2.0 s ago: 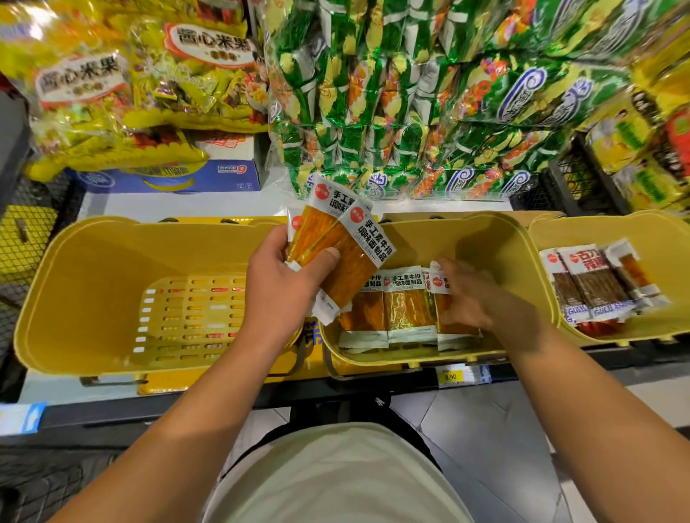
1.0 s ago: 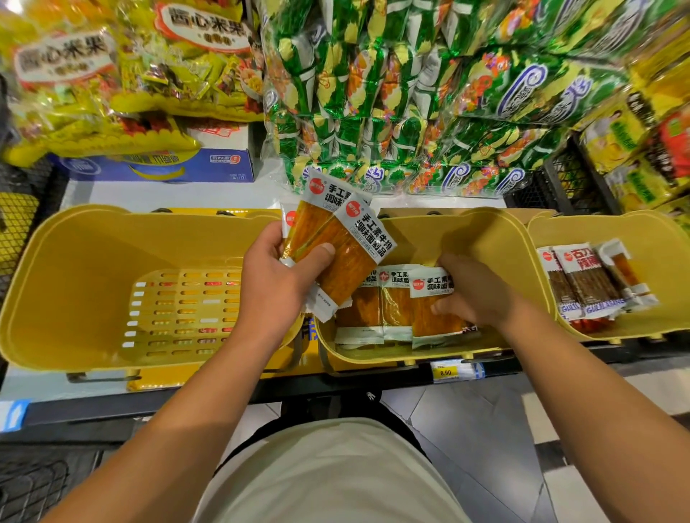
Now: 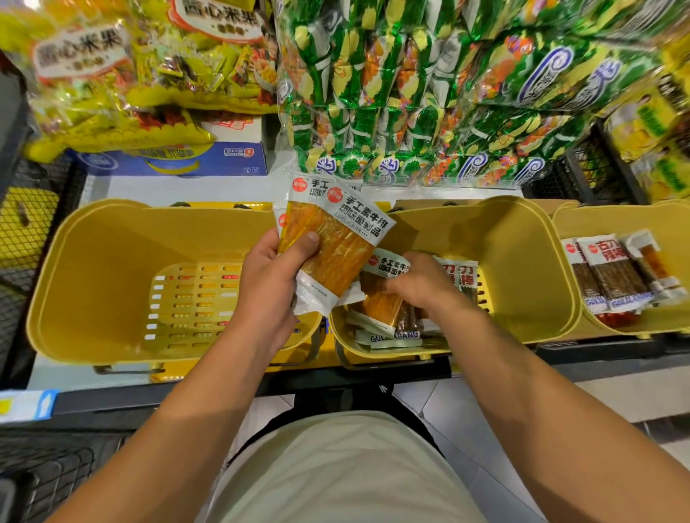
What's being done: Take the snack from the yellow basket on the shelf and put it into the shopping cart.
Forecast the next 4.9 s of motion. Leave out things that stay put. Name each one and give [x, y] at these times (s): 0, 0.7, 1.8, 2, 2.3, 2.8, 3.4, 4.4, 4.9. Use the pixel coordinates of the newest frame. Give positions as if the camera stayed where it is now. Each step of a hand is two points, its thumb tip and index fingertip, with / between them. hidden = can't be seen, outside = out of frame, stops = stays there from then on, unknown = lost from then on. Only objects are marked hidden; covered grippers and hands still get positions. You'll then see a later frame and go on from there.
fanned bunch of orange snack packets: [329, 239] [333, 242] [374, 270] [391, 282] [394, 310] outside outside outside outside
small stack of orange snack packets: [382, 293] [388, 299] [458, 283] [473, 259] [487, 257] [317, 461] outside outside outside
left hand: [315, 239]/[314, 229] [320, 239]/[317, 227] [365, 271]/[352, 252] [380, 279]/[366, 262] [378, 314]/[368, 296] outside outside outside outside
right hand: [379, 287]/[387, 265] [380, 288]/[396, 278] [456, 277]/[464, 249] [476, 253]/[482, 229] [494, 247]/[497, 235] [321, 443]/[306, 417] outside outside outside

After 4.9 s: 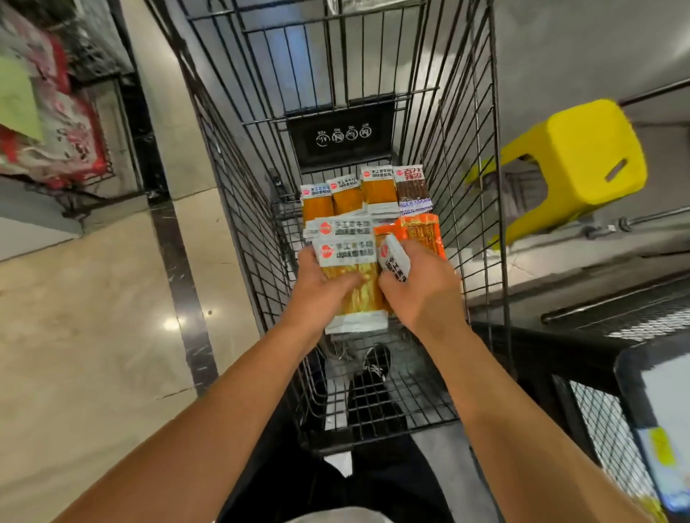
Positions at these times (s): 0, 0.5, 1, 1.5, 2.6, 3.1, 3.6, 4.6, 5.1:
fanned bunch of orange snack packets: [347, 276] [345, 217] [346, 199] [346, 197] [347, 194] stops
small stack of orange snack packets: [392, 267] [386, 237] [383, 221] [387, 229] [386, 231] [383, 226] [387, 229] [312, 200] [317, 204]
left hand: [358, 278]/[336, 248] [347, 212]/[343, 199] [351, 186]/[334, 184] [355, 219]/[344, 190] [343, 201]/[335, 194] [375, 226]/[377, 217] [378, 241]/[378, 220] [308, 195]/[301, 196] [314, 200]/[312, 197]
right hand: [386, 267]/[387, 250] [388, 227]/[388, 214] [385, 213]/[383, 204] [391, 220]/[389, 208] [387, 224]/[385, 209] [380, 225]/[376, 205] [388, 206]/[389, 195] [356, 208]/[356, 186] [355, 214]/[354, 191]

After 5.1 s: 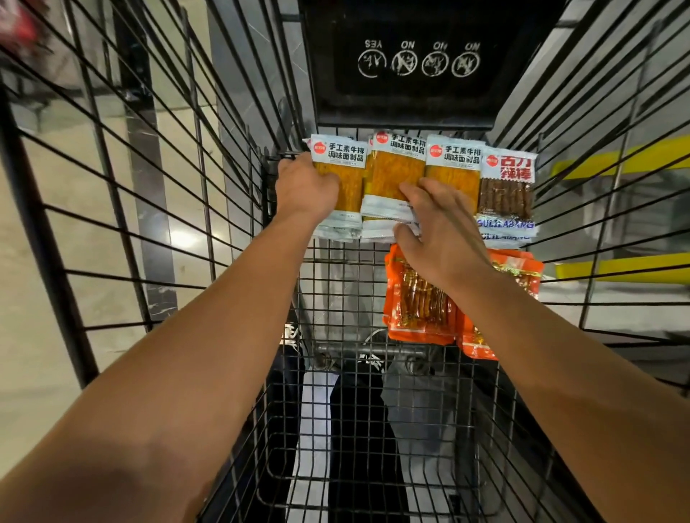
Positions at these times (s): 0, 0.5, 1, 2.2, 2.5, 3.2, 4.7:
left hand: [332, 176]/[333, 167] [341, 171]/[328, 165] [402, 387]/[384, 278] unknown
right hand: [397, 222]/[407, 178] [396, 221]/[406, 180] [453, 426]/[460, 330] unknown

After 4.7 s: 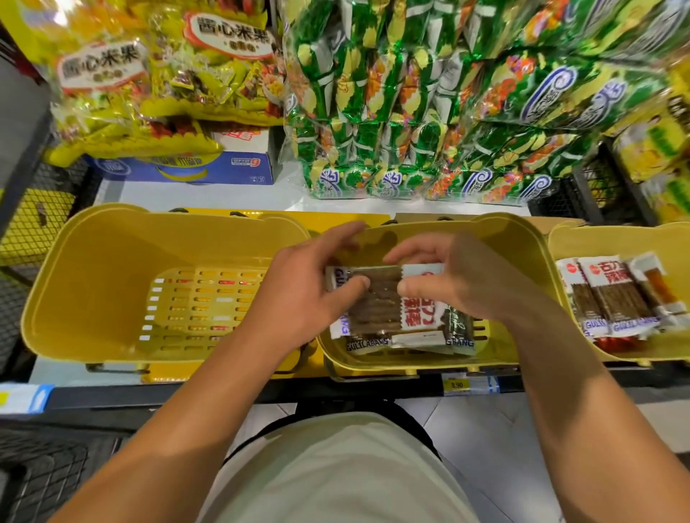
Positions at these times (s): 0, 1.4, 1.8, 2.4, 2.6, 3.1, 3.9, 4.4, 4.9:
fanned bunch of brown spicy stick packets: [386, 300] [372, 232] [428, 252] [334, 232] [336, 231] [352, 232] [334, 222] [320, 225] [317, 223]
stack of brown spicy stick packets: hidden hidden hidden [451, 317] [445, 309] [461, 293] [419, 284] [443, 314] [416, 314]
left hand: [364, 278]/[364, 228] [354, 245]/[361, 225] [421, 274]/[415, 240] [326, 253]/[317, 228] [326, 253]/[316, 227] [348, 248]/[337, 225] [347, 244]/[309, 204] [328, 243]/[295, 204] [328, 245]/[296, 210]
right hand: [393, 287]/[383, 267] [474, 242]/[474, 238] [467, 240]/[462, 241] [434, 304]/[432, 278] [431, 304]/[435, 289] [469, 256]/[465, 239] [440, 265]/[435, 244] [447, 310]/[447, 273] [408, 300]/[421, 274]

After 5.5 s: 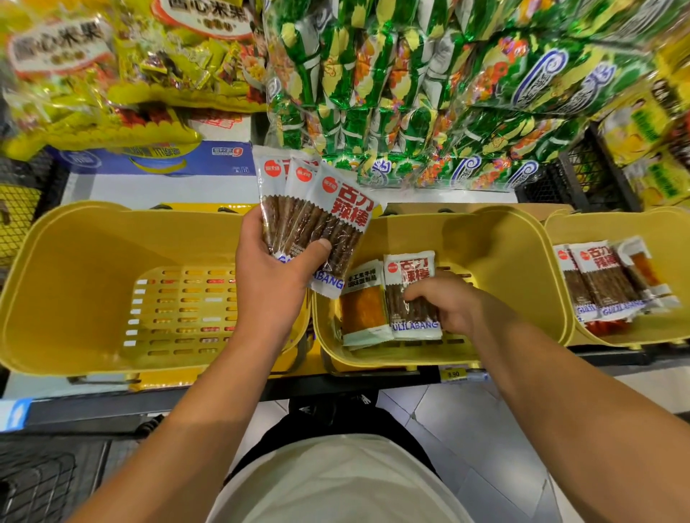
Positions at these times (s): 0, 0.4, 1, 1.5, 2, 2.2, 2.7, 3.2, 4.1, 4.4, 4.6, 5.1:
fanned bunch of brown spicy stick packets: [315, 220] [315, 220] [315, 222] [314, 222] [295, 248] [281, 309] outside outside outside outside outside outside
stack of brown spicy stick packets: [412, 297] [375, 296] [369, 305] [376, 300] [424, 282] [427, 293] [328, 485] outside outside outside outside outside
left hand: [326, 242]/[291, 204] [325, 238]/[292, 202] [324, 242]/[294, 204] [324, 242]/[290, 206] [309, 271]/[274, 233] [294, 324]/[251, 292] outside outside outside outside outside outside
right hand: [402, 304]/[399, 291] [363, 292]/[364, 280] [347, 298]/[362, 279] [374, 290]/[374, 265] [431, 279]/[438, 244] [444, 297]/[445, 255] [346, 480]/[323, 450] outside outside outside outside outside

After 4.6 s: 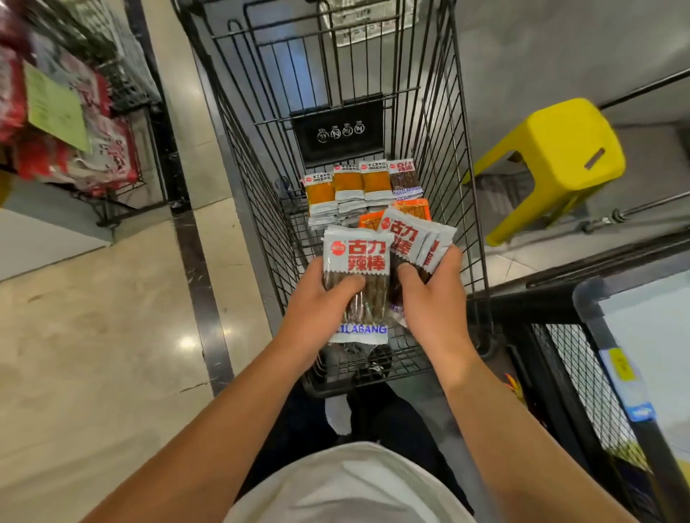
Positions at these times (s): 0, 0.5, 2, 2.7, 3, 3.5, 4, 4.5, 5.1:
fanned bunch of brown spicy stick packets: [358, 285] [346, 201] [406, 174] [408, 170] [408, 170] [408, 170] [408, 170] hidden hidden
stack of brown spicy stick packets: [412, 252] [398, 210] [416, 215] [403, 199] [396, 195] [387, 170] [396, 157] [409, 161] [409, 164]
left hand: [366, 276]/[358, 255] [349, 188]/[343, 188] [402, 170]/[392, 167] [399, 193]/[403, 189] [393, 190]/[389, 186] [385, 160]/[383, 159] [392, 150]/[388, 153] [409, 153]/[397, 159] [408, 169]/[394, 159]
right hand: [407, 266]/[423, 242] [399, 212]/[416, 197] [417, 219]/[433, 203] [407, 193]/[413, 183] [400, 182]/[400, 177] [408, 162]/[423, 147] [450, 143]/[465, 100] [446, 150]/[465, 99] [447, 149]/[468, 96]

